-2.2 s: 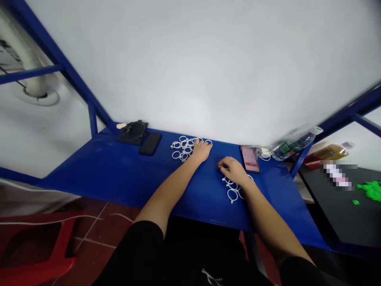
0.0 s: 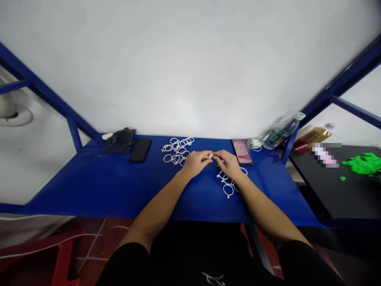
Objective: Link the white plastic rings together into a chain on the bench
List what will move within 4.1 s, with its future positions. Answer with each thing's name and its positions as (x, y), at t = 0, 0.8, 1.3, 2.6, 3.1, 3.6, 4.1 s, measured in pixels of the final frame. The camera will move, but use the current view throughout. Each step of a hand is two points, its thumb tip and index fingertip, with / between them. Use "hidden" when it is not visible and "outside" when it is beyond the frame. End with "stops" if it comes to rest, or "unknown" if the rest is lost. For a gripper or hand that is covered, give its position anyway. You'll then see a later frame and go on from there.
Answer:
white plastic ring: (211, 156) (217, 168) hidden hidden hidden hidden hidden
white plastic ring: hidden hidden (189, 154) (210, 160) (214, 167) hidden hidden
white plastic ring: hidden hidden hidden hidden (188, 162) (194, 157) (205, 163)
left hand: (211, 159)/(211, 153) (208, 159)/(209, 156) (190, 155)/(191, 153) (211, 157)/(211, 159) (195, 157)/(196, 152) (197, 156)/(199, 156) (208, 161)/(208, 159)
right hand: (215, 157)/(211, 155) (215, 158)/(214, 156) (212, 172)/(212, 170) (214, 159)/(213, 161) (208, 169)/(206, 167) (209, 164)/(208, 162) (211, 160)/(208, 159)

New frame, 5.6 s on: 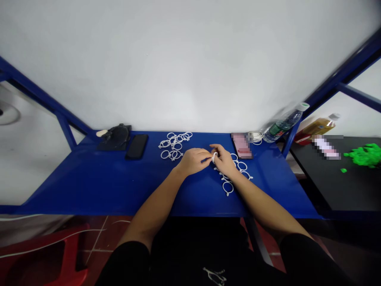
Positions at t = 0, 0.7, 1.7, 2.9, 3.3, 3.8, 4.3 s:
white plastic ring: hidden hidden (212, 152) (214, 160) stops
white plastic ring: hidden hidden (190, 141) hidden (208, 147) (213, 154) (213, 153)
left hand: (211, 157)/(212, 158) (207, 154)/(207, 152) (210, 150)/(211, 150) (198, 149)/(202, 147) (210, 151)/(211, 150) (213, 154)/(212, 156) (195, 149)/(198, 146)
right hand: (213, 154)/(210, 147) (210, 153)/(210, 155) (212, 153)/(209, 149) (216, 154)/(212, 152) (213, 153)/(208, 150) (215, 154)/(216, 158) (219, 148)/(217, 148)

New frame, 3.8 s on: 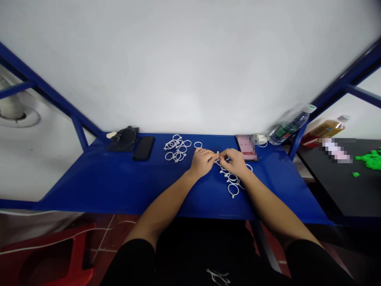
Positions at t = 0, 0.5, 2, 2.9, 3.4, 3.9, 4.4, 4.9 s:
white plastic ring: (198, 145) (198, 145) (210, 155) stops
white plastic ring: (187, 143) (187, 143) (187, 143) (204, 151) (221, 159) (215, 153) (214, 152) (218, 155)
left hand: (218, 156)/(217, 158) (200, 151)/(202, 148) (197, 149)/(197, 143) (204, 154)/(202, 154) (218, 158)/(219, 157) (214, 153)/(216, 154) (214, 153)/(215, 155) (191, 144)/(190, 145)
right hand: (220, 156)/(221, 160) (224, 150)/(222, 150) (223, 151)/(219, 150) (219, 153)/(215, 152) (219, 154)/(214, 153) (218, 155)/(216, 152) (217, 155)/(215, 154) (223, 152)/(220, 151)

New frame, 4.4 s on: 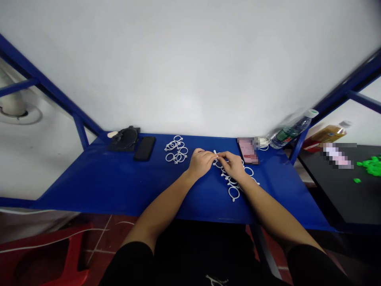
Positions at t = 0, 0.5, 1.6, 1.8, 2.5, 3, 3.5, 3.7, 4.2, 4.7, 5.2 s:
white plastic ring: (184, 150) hidden (218, 155) (213, 153) (217, 153) (219, 155) (220, 156) (220, 157) hidden hidden hidden
white plastic ring: hidden hidden hidden hidden hidden (172, 145) (175, 144) (179, 139) (213, 157) (215, 158) (217, 159)
left hand: (216, 155)/(217, 157) (193, 145)/(192, 146) (217, 156)/(219, 154) (215, 155)/(218, 155) (217, 154)/(218, 155) (205, 151)/(205, 149) (175, 147)/(174, 147) (183, 142)/(183, 142) (215, 152)/(211, 161) (216, 155)/(214, 157) (216, 157)/(218, 158)

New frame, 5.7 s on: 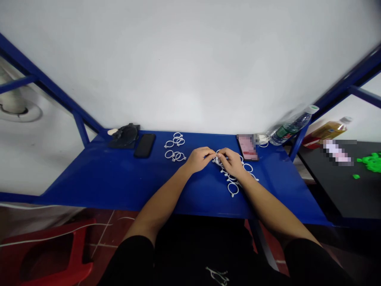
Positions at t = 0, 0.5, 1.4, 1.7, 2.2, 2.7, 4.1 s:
white plastic ring: (169, 144) (169, 143) (214, 153) (214, 151) (216, 154) (215, 153) (204, 161)
left hand: (216, 154)/(217, 156) (170, 145)/(166, 143) (215, 153)/(217, 152) (214, 151)/(213, 151) (214, 153)/(215, 154) (214, 154)/(213, 155) (185, 147)/(189, 144)
right hand: (218, 154)/(218, 157) (218, 152)/(219, 154) (216, 155)/(212, 149) (218, 153)/(213, 149) (217, 154)/(216, 154) (218, 154)/(215, 154) (216, 156)/(213, 155)

